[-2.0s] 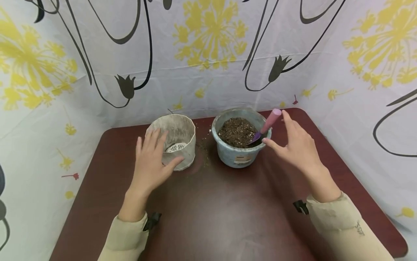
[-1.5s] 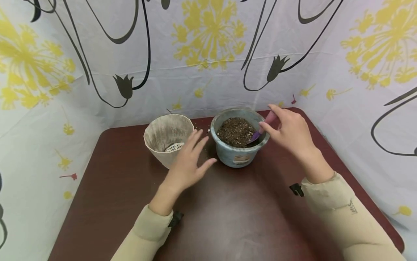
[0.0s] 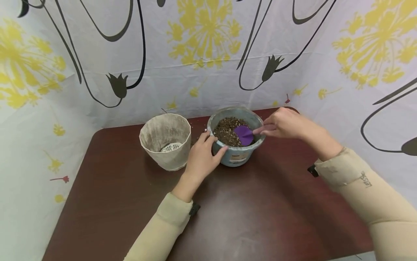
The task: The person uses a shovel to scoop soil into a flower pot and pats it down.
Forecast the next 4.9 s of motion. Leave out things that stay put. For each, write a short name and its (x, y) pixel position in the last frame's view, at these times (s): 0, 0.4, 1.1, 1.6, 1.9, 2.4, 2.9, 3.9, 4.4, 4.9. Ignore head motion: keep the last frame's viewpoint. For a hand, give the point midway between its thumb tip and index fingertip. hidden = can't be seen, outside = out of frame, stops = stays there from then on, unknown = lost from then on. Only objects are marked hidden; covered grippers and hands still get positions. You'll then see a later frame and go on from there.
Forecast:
purple trowel with pink handle: (253, 133) (249, 135) (250, 132) (251, 129) (250, 126) (241, 122) (222, 122) (190, 123) (189, 121) (223, 113)
left hand: (226, 144) (225, 143) (225, 143) (224, 141) (212, 135) (187, 139) (159, 144) (158, 147) (159, 145) (180, 137)
right hand: (266, 133) (258, 134) (263, 131) (265, 128) (265, 125) (255, 121) (235, 119) (202, 124) (205, 124) (236, 114)

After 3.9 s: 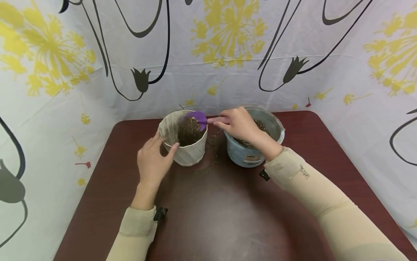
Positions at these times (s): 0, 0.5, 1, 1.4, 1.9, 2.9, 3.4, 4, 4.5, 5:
purple trowel with pink handle: (208, 121) (207, 119) (241, 113) (264, 117) (261, 137) (274, 118) (270, 136) (266, 135) (269, 135) (270, 134)
left hand: (176, 142) (176, 140) (197, 134) (221, 133) (241, 139) stops
right hand: (220, 123) (223, 122) (255, 115) (278, 119) (278, 137) (293, 126) (280, 136) (279, 136) (284, 134) (284, 133)

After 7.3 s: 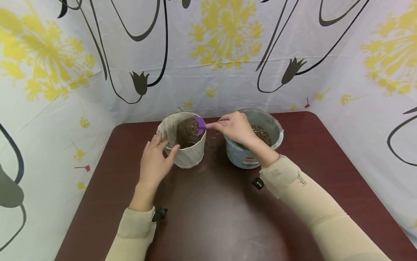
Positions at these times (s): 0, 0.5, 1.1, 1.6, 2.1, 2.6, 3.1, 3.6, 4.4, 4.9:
purple trowel with pink handle: (206, 126) (204, 125) (249, 120) (263, 132) (272, 132) (272, 128) (263, 138) (261, 137) (270, 135) (271, 136)
left hand: (177, 144) (177, 143) (200, 135) (233, 137) (239, 141) stops
right hand: (217, 129) (220, 130) (262, 122) (276, 132) (288, 132) (288, 134) (272, 139) (271, 135) (283, 135) (284, 136)

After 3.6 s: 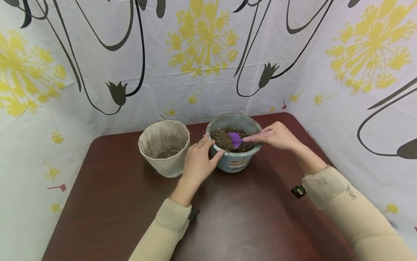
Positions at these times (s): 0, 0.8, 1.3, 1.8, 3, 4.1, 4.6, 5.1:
purple trowel with pink handle: (243, 140) (251, 137) (252, 138) (249, 131) (196, 132) (194, 129) (230, 123) (241, 138)
left hand: (223, 147) (223, 147) (223, 146) (202, 142) (159, 155) (160, 152) (188, 142) (224, 142)
right hand: (253, 137) (264, 136) (265, 137) (261, 130) (213, 134) (208, 133) (242, 127) (255, 139)

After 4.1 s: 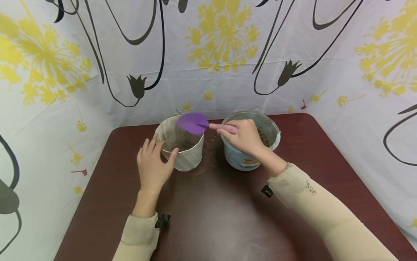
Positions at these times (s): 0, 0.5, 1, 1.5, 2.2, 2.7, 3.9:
purple trowel with pink handle: (209, 125) (245, 122) (256, 137) (274, 119) (271, 135) (265, 139) (266, 135)
left hand: (175, 146) (203, 138) (238, 140) (241, 143) (241, 146) (241, 146) (237, 144)
right hand: (223, 130) (258, 126) (270, 139) (282, 120) (280, 133) (277, 139) (280, 134)

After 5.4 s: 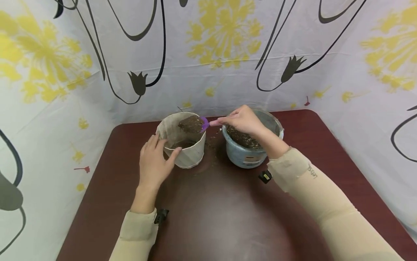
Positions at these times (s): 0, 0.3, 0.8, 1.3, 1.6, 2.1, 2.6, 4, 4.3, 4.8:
purple trowel with pink handle: (210, 124) (205, 126) (205, 127) (226, 119) (248, 120) (263, 131) (271, 128) (264, 137) stops
left hand: (177, 145) (176, 147) (176, 147) (189, 139) (207, 134) (236, 134) (239, 137) stops
right hand: (222, 124) (218, 129) (222, 131) (239, 125) (263, 126) (274, 129) (283, 131) (272, 135) (275, 136) (277, 139)

